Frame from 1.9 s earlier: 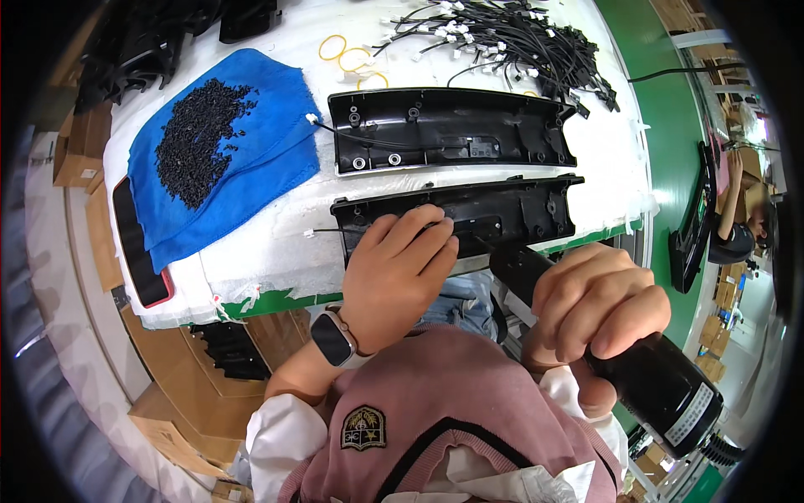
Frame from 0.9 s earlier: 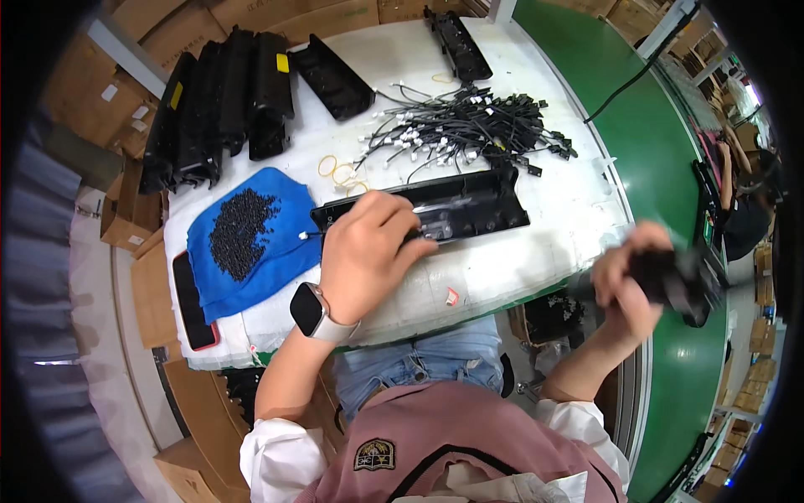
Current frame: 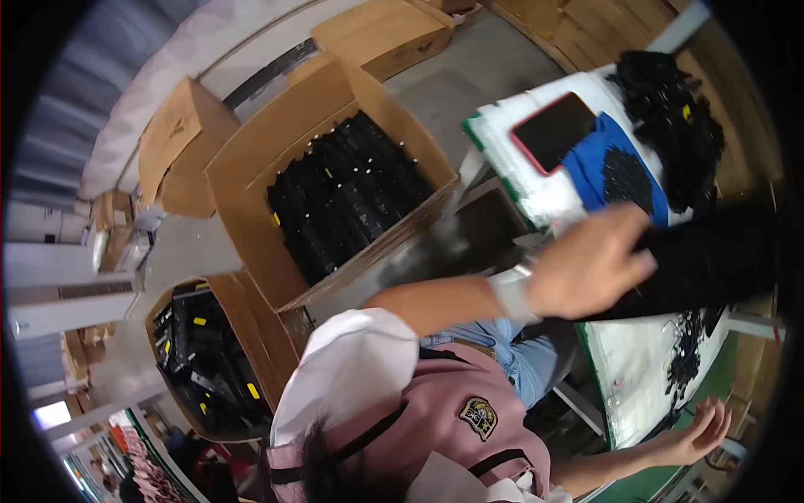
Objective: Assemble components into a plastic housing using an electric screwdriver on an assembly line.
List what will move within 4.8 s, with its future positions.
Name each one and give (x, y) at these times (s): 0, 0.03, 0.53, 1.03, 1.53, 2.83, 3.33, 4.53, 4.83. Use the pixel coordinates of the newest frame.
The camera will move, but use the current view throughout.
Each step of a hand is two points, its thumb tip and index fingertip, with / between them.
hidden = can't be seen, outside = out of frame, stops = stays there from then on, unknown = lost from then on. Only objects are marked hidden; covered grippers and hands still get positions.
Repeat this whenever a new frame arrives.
black plastic housing with cable: (685, 274) (645, 237) (316, 226) (335, 219) hidden hidden hidden hidden hidden
black plastic housing with cable: (691, 251) (650, 211) (322, 219) (343, 212) hidden hidden hidden hidden hidden
long black plastic housing: hidden hidden hidden hidden hidden hidden (685, 141) (640, 330) (638, 334)
long black plastic housing: hidden hidden hidden hidden hidden (701, 186) (689, 153) (636, 348) (641, 358)
left hand: (634, 276)/(632, 245) (598, 237)/(588, 208) (297, 188)/(294, 194) (333, 228)/(332, 230) (354, 128)/(353, 122) (653, 226)/(660, 222) (650, 227)/(656, 223) (644, 288)/(666, 264) (630, 341)/(653, 329)
right hand: (711, 418)/(722, 414) (714, 402)/(727, 397) (610, 261)/(625, 237) (556, 280)/(560, 266) (586, 324)/(593, 319) (711, 158)/(714, 163) (683, 125)/(688, 127) (639, 399)/(652, 385) (632, 393)/(645, 378)

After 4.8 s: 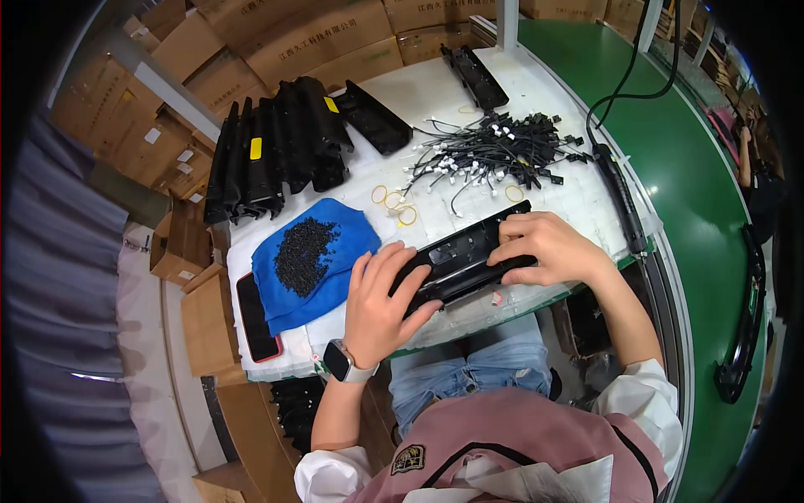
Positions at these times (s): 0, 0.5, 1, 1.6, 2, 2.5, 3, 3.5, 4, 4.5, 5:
black electric screwdriver: (619, 199) (619, 199) (619, 199) (619, 199) (621, 198) (653, 191) (626, 253) (621, 248) (663, 269) (677, 296) (671, 302)
long black plastic housing: (459, 251) (447, 232) (450, 241) stops
long black plastic housing: (465, 277) (458, 268) (459, 300) (469, 290) stops
black cable with white connector: hidden hidden hidden hidden hidden hidden hidden hidden hidden (585, 153) (546, 177)
left hand: (432, 301)/(423, 273) (424, 270)/(422, 259) (440, 340)/(438, 325) (313, 259)/(304, 259) (302, 251)/(298, 257) (321, 247)/(319, 247) (488, 306)/(488, 289) (491, 312)/(497, 300) (555, 213)/(556, 199) (572, 160)/(567, 156) (546, 39)/(554, 28)
right hand: (513, 281)/(501, 259) (509, 259)/(504, 242) (522, 315)/(510, 299) (608, 201)/(618, 178) (611, 187)/(627, 178) (680, 162)/(639, 140) (694, 265)/(677, 192) (669, 259)/(651, 194) (703, 273)/(690, 220) (711, 300)/(706, 261) (706, 303)/(700, 265)

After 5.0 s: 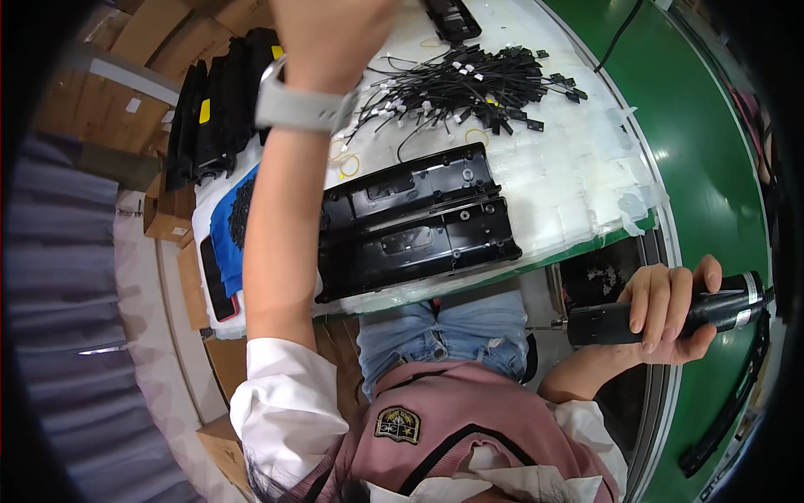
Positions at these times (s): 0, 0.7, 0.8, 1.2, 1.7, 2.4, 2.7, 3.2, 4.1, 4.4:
black electric screwdriver: (662, 314) (647, 310) (641, 310) (418, 152) (175, 104) (295, 71) (305, 76) (278, 87) (162, 117) (146, 125)
black cable with white connector: (524, 121) (399, 184) (400, 183) (413, 177) (407, 176) hidden hidden hidden hidden hidden
left hand: outside (374, 188)/(376, 173) (383, 186)/(381, 176) (397, 190)/(384, 189) (397, 191)/(387, 188) (390, 190)/(379, 191) (392, 190)/(381, 190) (367, 191)/(363, 190) (276, 194)/(274, 189) (325, 188)/(335, 181)
right hand: (706, 335)/(710, 278) (724, 338)/(736, 261) (719, 346)/(736, 263) (639, 220)/(612, 94) (278, 81)/(296, 25) (310, 120)/(300, 78) (309, 128)/(306, 96) (305, 133)/(308, 92) (275, 94)/(288, 45) outside

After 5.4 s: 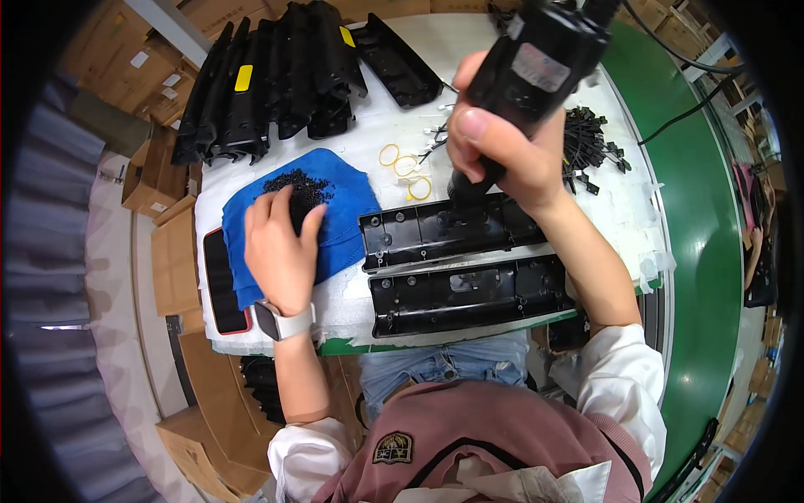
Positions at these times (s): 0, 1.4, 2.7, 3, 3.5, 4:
black electric screwdriver: (515, 107) (465, 108) (486, 102) (491, 103) (486, 106) (473, 108)
left hand: (323, 213)/(297, 193) (308, 207)/(304, 214) (391, 234)/(386, 232) stops
right hand: (465, 112)/(458, 76) (418, 140)/(415, 108) (463, 77)/(430, 79) (463, 89)/(435, 86) (456, 106)/(430, 96) (559, 60)/(400, 100)

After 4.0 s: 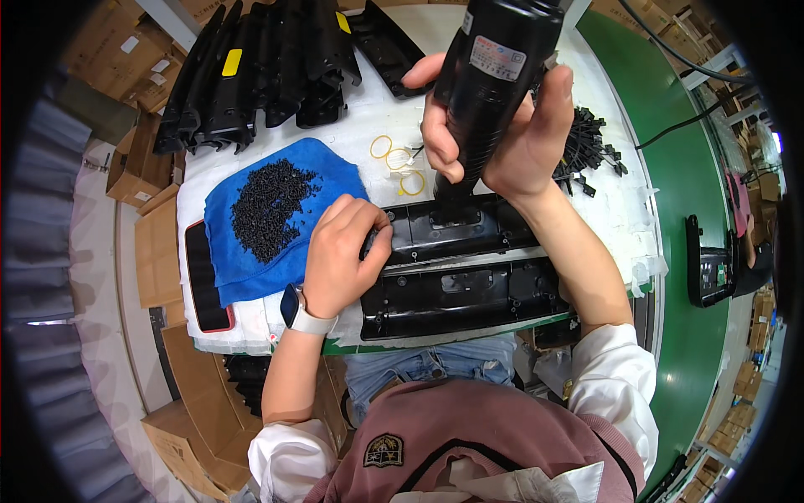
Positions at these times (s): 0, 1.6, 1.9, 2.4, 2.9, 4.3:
black electric screwdriver: (484, 103) (642, 199) (658, 218) (682, 235) (703, 201) (701, 192)
right hand: (583, 61)/(402, 89) (748, 212)/(697, 136) (749, 243)/(711, 175) (753, 259)/(720, 193) (752, 222)/(743, 179) (750, 220)/(738, 175)

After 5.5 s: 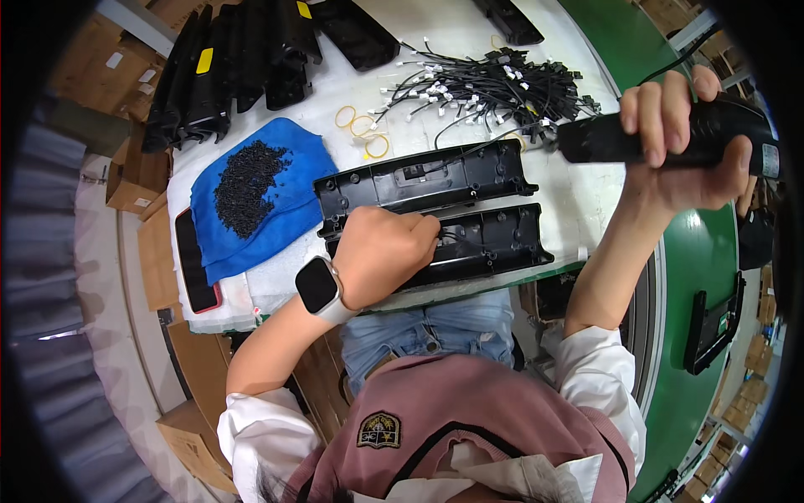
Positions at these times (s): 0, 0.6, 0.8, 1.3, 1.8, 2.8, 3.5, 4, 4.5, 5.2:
black electric screwdriver: (666, 136) (521, 129) (513, 128) (484, 131) (587, 186) (558, 169) (550, 181) (536, 179) (532, 185) (516, 202)
black cable with white connector: (445, 235) (424, 234) (423, 234) (400, 245) (368, 260) hidden hidden hidden hidden hidden
left hand: (429, 242)/(422, 239) (424, 248)/(419, 247) (424, 248)/(418, 248) (420, 245)/(415, 244) (267, 182)/(257, 181) (321, 193)/(320, 196) (381, 237)/(378, 218) (384, 241)/(380, 227) (371, 230)/(370, 218) (374, 235)/(376, 217)
right hand: (745, 167)/(704, 86) (467, 183)/(450, 140) (439, 183)/(435, 135) (396, 208)/(412, 166) (639, 220)/(556, 152) (703, 194)/(591, 80) (703, 200)/(596, 89) (698, 199)/(572, 84) (692, 210)/(587, 101) (677, 240)/(560, 122)

